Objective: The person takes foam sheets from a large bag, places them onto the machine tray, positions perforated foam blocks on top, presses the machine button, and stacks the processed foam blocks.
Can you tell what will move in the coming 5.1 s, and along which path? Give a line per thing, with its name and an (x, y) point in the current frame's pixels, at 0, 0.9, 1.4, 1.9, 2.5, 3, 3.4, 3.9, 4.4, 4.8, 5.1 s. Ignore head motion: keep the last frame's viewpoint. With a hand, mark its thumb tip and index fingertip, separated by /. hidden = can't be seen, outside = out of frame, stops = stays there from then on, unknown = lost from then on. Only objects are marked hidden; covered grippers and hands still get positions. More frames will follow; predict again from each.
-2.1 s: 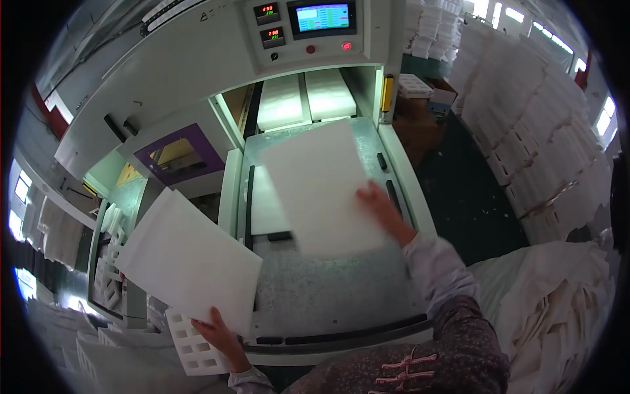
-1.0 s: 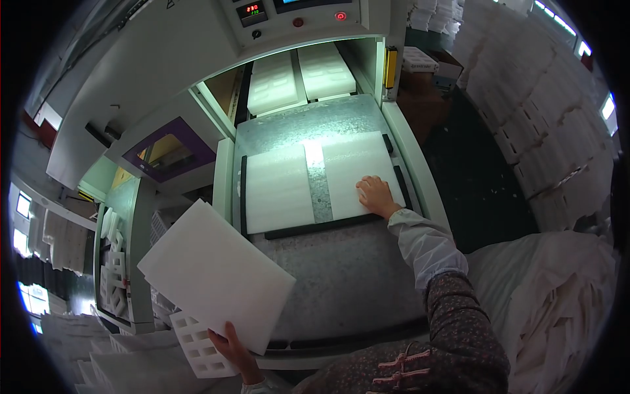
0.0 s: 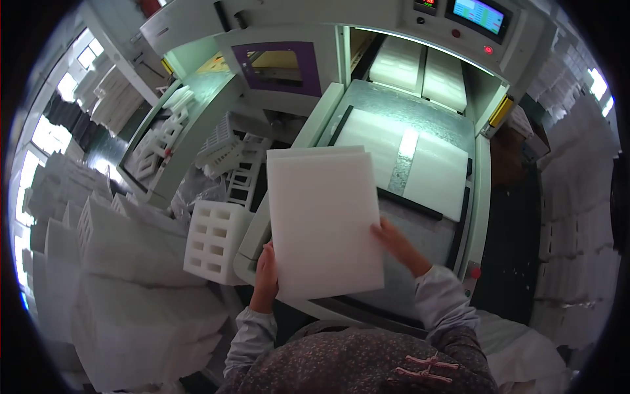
plain white foam sheet: (326, 225) (293, 275) (324, 221) (330, 237) (329, 234) stops
plain white foam sheet: (321, 215) (246, 189) (174, 214) (190, 231) (317, 256) (392, 273) (407, 273) (411, 264) (417, 265) (389, 257) (389, 257)
left hand: (276, 251)/(280, 242) (266, 271)/(258, 260) (194, 263)/(195, 266) (195, 276)/(193, 270) (270, 281)/(271, 266) (360, 288)/(363, 277) (389, 286)/(382, 265) (383, 272)/(379, 252) (384, 283)/(383, 265) (224, 267)/(218, 258) (174, 269)/(180, 267)
right hand: (376, 224)/(373, 215) (314, 306)/(300, 291) (365, 242)/(362, 231) (358, 247)/(362, 249) (375, 241)/(355, 252) (428, 278)/(409, 278) (441, 271)/(419, 268) (436, 281)/(446, 269) (415, 299)/(421, 285) (406, 288)/(409, 273) (253, 253)/(254, 234)

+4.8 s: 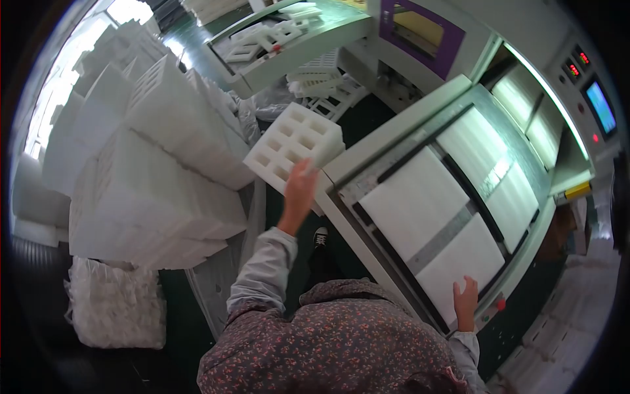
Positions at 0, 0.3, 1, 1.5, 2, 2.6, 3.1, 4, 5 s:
perforated white foam block: (292, 148) (292, 148) (302, 154) (293, 142) (339, 81) (487, 142) (482, 142) stops
perforated white foam block: hidden hidden hidden hidden (297, 150) (297, 150) (297, 150) (298, 160) (540, 183)
left hand: (316, 175)/(312, 164) (232, 157)/(239, 158) (267, 162)/(271, 169) (256, 157)/(261, 145) (296, 108)/(293, 97) (458, 131)/(458, 127) (452, 130)/(452, 126) (263, 167)/(260, 163) (504, 179)/(502, 165)
right hand: (456, 283)/(464, 272) (357, 176)/(365, 159) (311, 168)/(319, 151) (311, 161)/(316, 144) (348, 122)/(366, 111) (490, 175)/(490, 175) (485, 173)/(486, 174) (469, 179)/(482, 178) (535, 238)/(534, 232)

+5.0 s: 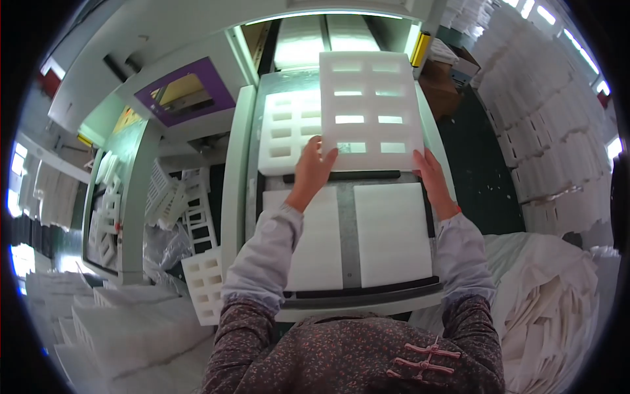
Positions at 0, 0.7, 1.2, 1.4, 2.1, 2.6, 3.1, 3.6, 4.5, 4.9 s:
perforated white foam block: (369, 111) (380, 129) stops
perforated white foam block: (206, 285) (206, 285) (206, 285) (206, 285) (206, 285) (206, 285) (218, 284) (185, 253) (296, 239) (306, 236)
left hand: (333, 155)/(322, 143) (361, 155)/(350, 148) (361, 156)/(352, 149) (359, 156)/(349, 150) (359, 142)/(350, 137) (211, 233)/(199, 223) (208, 315)/(203, 316) (180, 302)/(174, 302) (269, 279)/(260, 275) (213, 290)/(213, 287)
right hand: (417, 156)/(412, 149) (417, 155)/(417, 151) (417, 150)/(420, 146) (404, 118)/(411, 118) (402, 119)/(404, 121) (402, 127)/(409, 119) (308, 231)/(310, 207) (239, 281)/(242, 258) (334, 263)/(334, 257) (337, 260)/(338, 255)

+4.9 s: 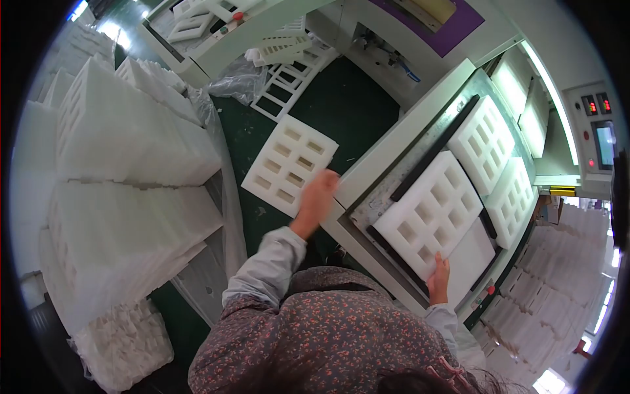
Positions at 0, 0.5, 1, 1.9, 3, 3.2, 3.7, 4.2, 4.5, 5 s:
perforated white foam block: (289, 165) (291, 165) (419, 163) (476, 278) (477, 275) (480, 277) (481, 277) (483, 276) (476, 273) (493, 292)
left hand: (332, 184)/(331, 180) (251, 179)/(248, 175) (340, 207)/(331, 189) (442, 278)/(440, 268) (446, 281)/(441, 268) (463, 263)/(456, 256) (465, 253)/(460, 250) (469, 255)/(466, 250) (470, 255)/(467, 239) (462, 317)/(468, 303)
right hand: (439, 255)/(437, 250) (439, 257)/(441, 250) (473, 278)/(481, 261) (471, 304)/(472, 295) (468, 303)/(472, 295) (467, 303)/(472, 295) (469, 304)/(474, 296) (468, 304)/(474, 295) (473, 306)/(479, 299) (474, 308)/(481, 302)

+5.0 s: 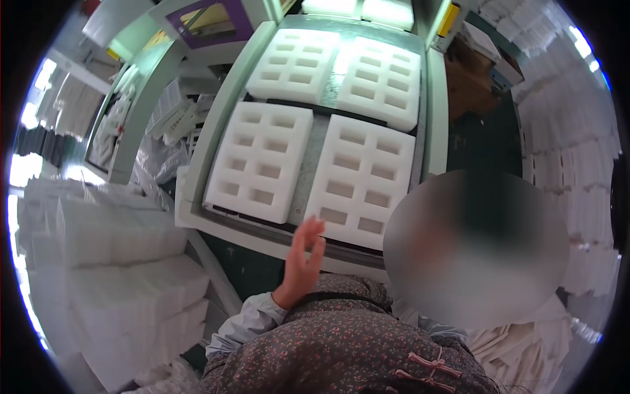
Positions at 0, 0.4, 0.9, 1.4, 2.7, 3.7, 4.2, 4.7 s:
tall stack of perforated foam blocks: (138, 295) (138, 295) (138, 295) (138, 295) (135, 282) (130, 262) (124, 259) (102, 240)
left hand: (322, 241)/(314, 216) (306, 293)/(305, 280) (251, 347)/(250, 339) (206, 376)/(205, 370) (177, 313)/(179, 307) (176, 300)/(178, 294) (175, 310)/(177, 304) (165, 299)/(169, 292)
right hand: (427, 225)/(432, 212) (442, 225)/(448, 210) (238, 322)/(227, 308) (177, 367)/(164, 363) (94, 312)/(90, 300) (89, 281)/(86, 269) (80, 275)/(78, 266) (42, 272)/(40, 261)

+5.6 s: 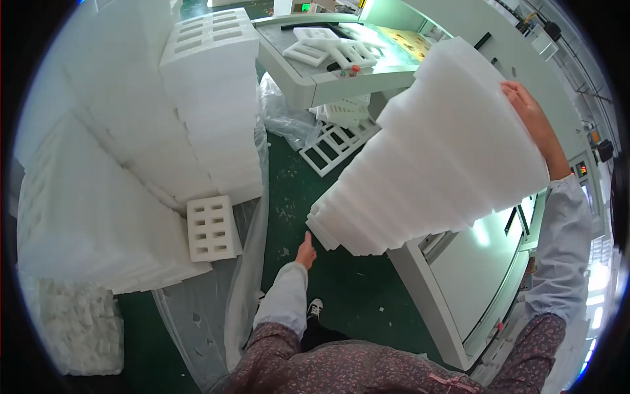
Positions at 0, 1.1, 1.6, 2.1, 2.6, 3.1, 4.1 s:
tall stack of perforated foam blocks: (433, 158) (418, 146) (418, 146) (418, 146) hidden hidden hidden
left hand: (305, 233)/(310, 242) (281, 281)/(286, 284) (300, 281)/(299, 289) (358, 298)/(348, 302) (410, 346)/(400, 347) (431, 367)/(422, 367) outside
right hand: (510, 93)/(502, 93) (566, 232)/(567, 206) (418, 345)/(420, 336) outside outside outside outside

